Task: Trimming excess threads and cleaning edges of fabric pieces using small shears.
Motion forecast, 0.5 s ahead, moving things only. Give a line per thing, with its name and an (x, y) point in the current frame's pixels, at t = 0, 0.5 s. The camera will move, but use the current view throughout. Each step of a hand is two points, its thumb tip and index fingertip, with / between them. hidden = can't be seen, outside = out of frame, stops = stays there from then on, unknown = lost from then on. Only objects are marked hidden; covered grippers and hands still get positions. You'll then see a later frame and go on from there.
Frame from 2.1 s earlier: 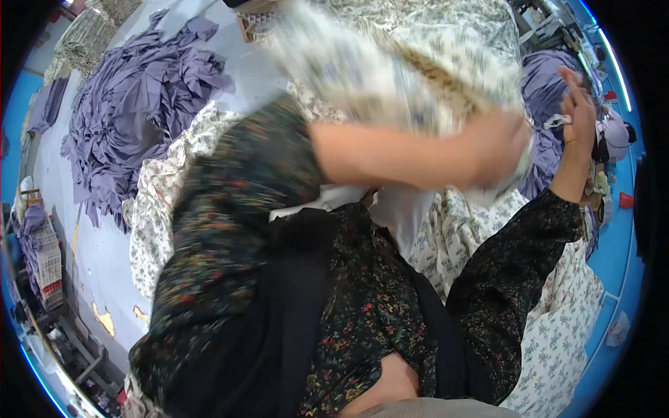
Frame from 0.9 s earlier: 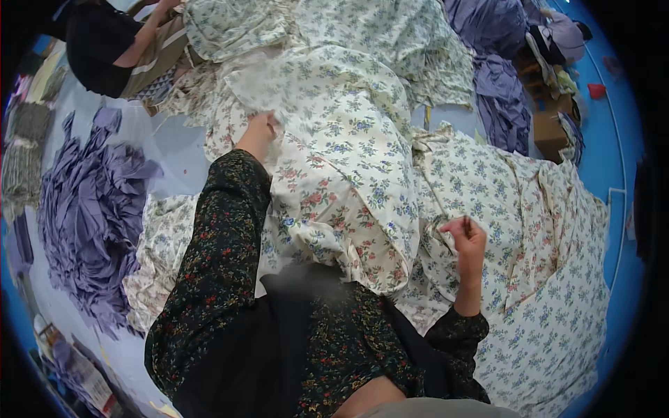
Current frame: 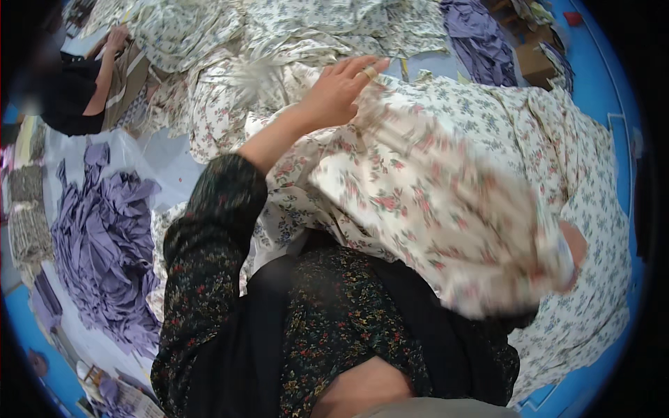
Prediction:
floral fabric cover with ties: (408, 188) (376, 199)
left hand: (365, 102)/(393, 69) (353, 123)/(356, 119)
right hand: (547, 267)/(547, 249) (552, 276)/(561, 260)

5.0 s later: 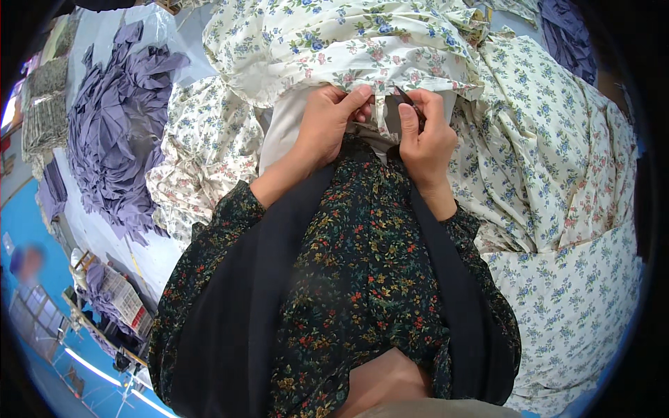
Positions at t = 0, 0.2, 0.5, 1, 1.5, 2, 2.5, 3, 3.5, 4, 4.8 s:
small black thread snips: (408, 101) (399, 99) (398, 97) (400, 100) (476, 58) (392, 92) (391, 95) (410, 78) (431, 81) (418, 96) (410, 80)
floral fabric cover with ties: (345, 47) (346, 45) (345, 44) (345, 46) (339, 38) (337, 42) (338, 44) (338, 42) (341, 41) (333, 24) (340, 25)
left hand: (367, 89)/(370, 100) (366, 91)/(371, 101) (366, 93)/(371, 102) (365, 92)/(372, 103) (371, 82)/(372, 79) (369, 81)/(370, 82) (371, 84)/(371, 85) (372, 86)/(375, 83) (371, 110)/(404, 102) (354, 37)/(381, 49) (383, 76)/(376, 55)
right hand: (405, 102)/(415, 94) (396, 100)/(408, 92) (395, 97)/(406, 91) (398, 107)/(395, 107) (463, 70)/(438, 60) (395, 97)/(405, 89) (394, 100)/(402, 92) (407, 86)/(409, 84) (415, 85)/(397, 96) (394, 104)/(387, 105) (392, 77)/(392, 77)

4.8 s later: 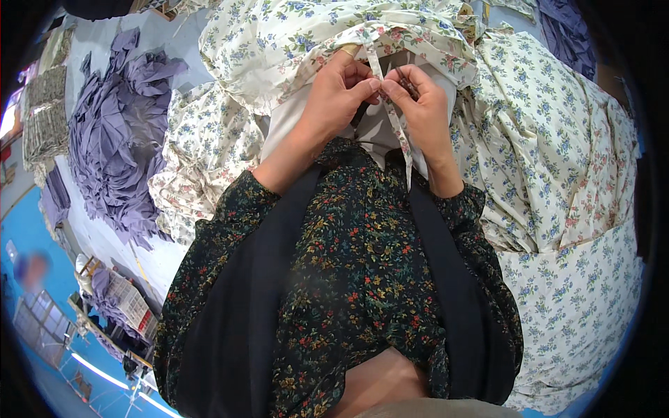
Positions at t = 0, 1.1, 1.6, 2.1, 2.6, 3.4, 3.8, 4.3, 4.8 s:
small black thread snips: (407, 86) (411, 89) (410, 99) (398, 99) (422, 89) (424, 93) (396, 100) (395, 97) (415, 108)
left hand: (380, 83)/(373, 60) (369, 75)/(374, 71) (383, 88)/(382, 91) (382, 88)/(385, 93) (392, 102)/(393, 100) (379, 90)/(380, 86) (376, 86)/(376, 81) (378, 85)/(377, 82) (362, 74)/(361, 70)
right hand: (389, 83)/(389, 82) (407, 95)/(405, 91) (402, 103)/(403, 99) (404, 98)/(409, 95) (409, 100)/(402, 94) (414, 97)/(411, 95) (401, 102)/(406, 100) (403, 101)/(408, 99) (401, 107)/(399, 102)

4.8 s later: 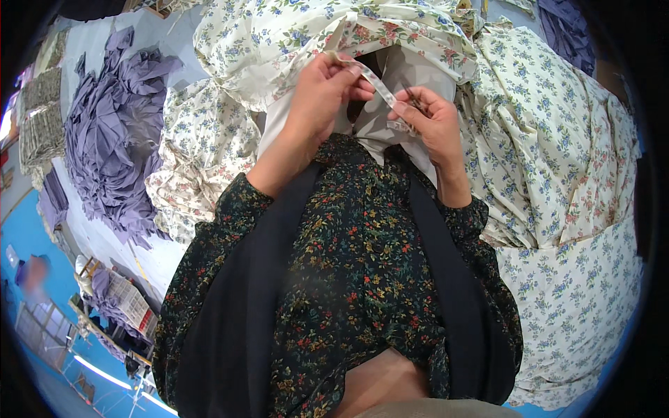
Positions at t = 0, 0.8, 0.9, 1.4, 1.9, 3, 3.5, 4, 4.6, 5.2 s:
small black thread snips: (415, 103) (427, 101) (454, 113) (521, 158) (545, 142) (439, 97) (464, 83) (413, 35) (416, 52) (419, 69)
floral fabric cover with ties: (329, 29) (331, 29) (327, 27) (339, 22) (336, 37) (340, 40) (325, 23) (339, 2) (355, 21) (339, 27)
left hand: (360, 69)/(359, 65) (367, 68)/(366, 77) (357, 57)/(354, 67) (379, 49)/(374, 63) (403, 118)/(390, 127) (401, 99)/(405, 105) (314, 15)/(309, 7) (323, 14)/(318, 17) (371, 55)/(381, 65) (360, 57)/(371, 59)
right hand: (401, 102)/(398, 97) (415, 109)/(412, 105) (439, 120)/(438, 114) (504, 164)/(507, 156) (531, 145)/(532, 140) (424, 97)/(423, 97) (444, 79)/(445, 71) (391, 44)/(391, 52) (423, 124)/(421, 122) (415, 70)/(426, 62)

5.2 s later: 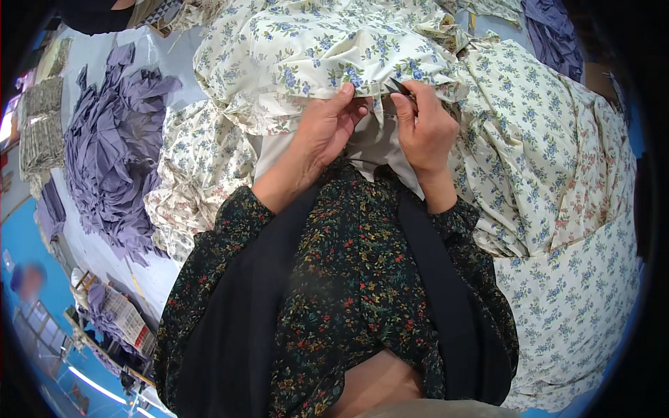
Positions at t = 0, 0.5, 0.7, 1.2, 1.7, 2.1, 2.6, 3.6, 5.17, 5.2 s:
small black thread snips: (402, 93) (397, 93) (393, 91) (406, 110) (371, 97) (411, 101) (395, 100) (407, 114) (416, 131) (415, 131)
left hand: (348, 84)/(359, 85) (348, 85)/(361, 90) (349, 85)/(362, 90) (349, 86)/(359, 88) (359, 93)/(363, 89) (362, 92)/(369, 92) (362, 93)/(367, 92) (359, 86)/(368, 96) (389, 113)/(389, 122) (389, 114)/(390, 122)
right hand: (399, 94)/(409, 86) (391, 95)/(401, 88) (389, 92)/(399, 86) (389, 119)/(392, 121) (377, 101)/(386, 95) (399, 119)/(397, 119) (394, 104)/(403, 96) (397, 120)/(396, 121) (411, 129)/(414, 120) (409, 129)/(413, 120)

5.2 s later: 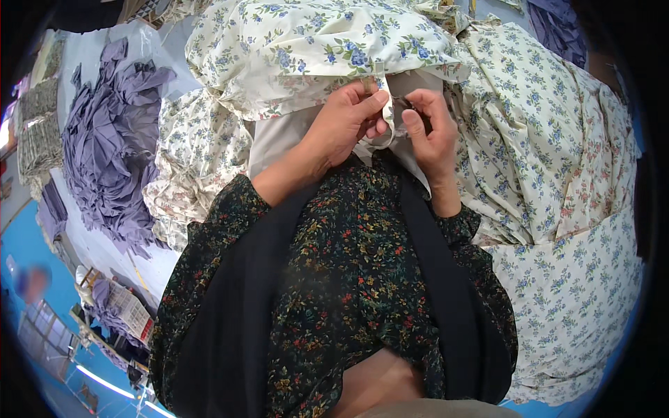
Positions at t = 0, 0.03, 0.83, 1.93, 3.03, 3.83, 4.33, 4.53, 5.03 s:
small black thread snips: (414, 111) (413, 111) (487, 93) (376, 71) (428, 117) (402, 80) (395, 86) (400, 92) (420, 104)
floral fabric cover with ties: (324, 44) (324, 44) (322, 35) (308, 36) (321, 30) (325, 31) (319, 30) (319, 31) (315, 27)
left hand: (385, 92)/(386, 102) (386, 93)/(386, 102) (365, 76)/(369, 66) (352, 59)/(360, 63) (358, 37)/(381, 49) (376, 80)/(361, 32) (376, 82)/(371, 40) (377, 83)/(372, 41) (343, 48)/(339, 32)
right hand: (409, 109)/(413, 100) (407, 109)/(412, 100) (465, 96)/(438, 87) (371, 74)/(387, 64) (410, 122)/(399, 125) (387, 81)/(385, 79) (400, 91)/(399, 85) (399, 91)/(402, 87) (402, 112)/(401, 106)

